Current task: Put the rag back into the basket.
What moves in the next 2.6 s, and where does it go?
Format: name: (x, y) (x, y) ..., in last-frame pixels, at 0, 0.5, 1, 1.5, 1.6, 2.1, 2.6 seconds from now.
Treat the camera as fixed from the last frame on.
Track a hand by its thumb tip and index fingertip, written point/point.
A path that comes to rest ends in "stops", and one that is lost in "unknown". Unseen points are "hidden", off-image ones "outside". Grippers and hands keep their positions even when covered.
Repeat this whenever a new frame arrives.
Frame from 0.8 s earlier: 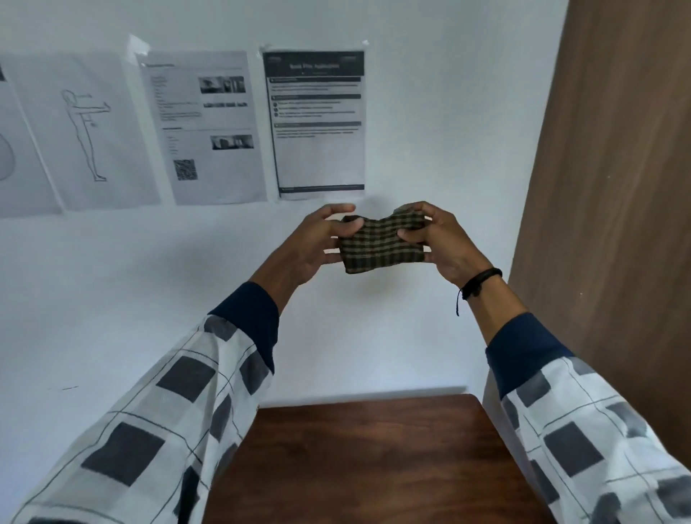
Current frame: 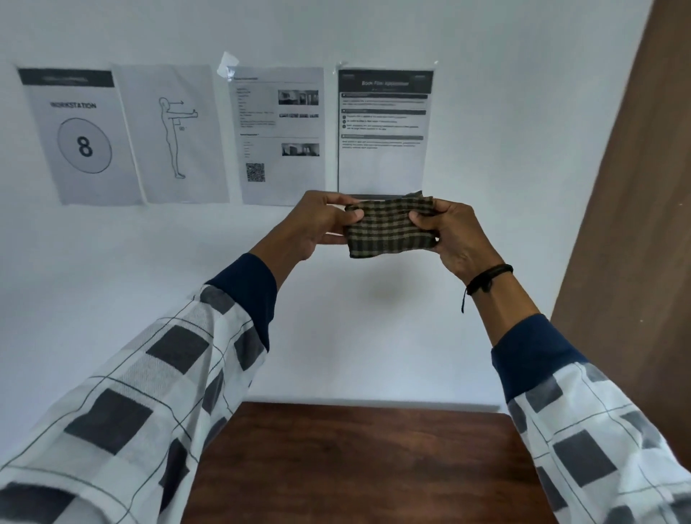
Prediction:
folded dark green plaid rag: (390, 226) (297, 283) (214, 370) (153, 457) (147, 467) (149, 495) (160, 517)
left hand: (362, 216)/(359, 209) (266, 275)/(274, 266) (191, 357)/(199, 350) (135, 447)/(142, 442) (130, 457)/(139, 451) (142, 483)/(152, 478) (148, 496)/(156, 503)
right hand: (408, 222)/(405, 209) (318, 278)/(315, 273) (233, 369)/(234, 363) (178, 449)/(177, 441) (175, 463)/(176, 448) (176, 493)/(169, 484) (185, 518)/(178, 511)

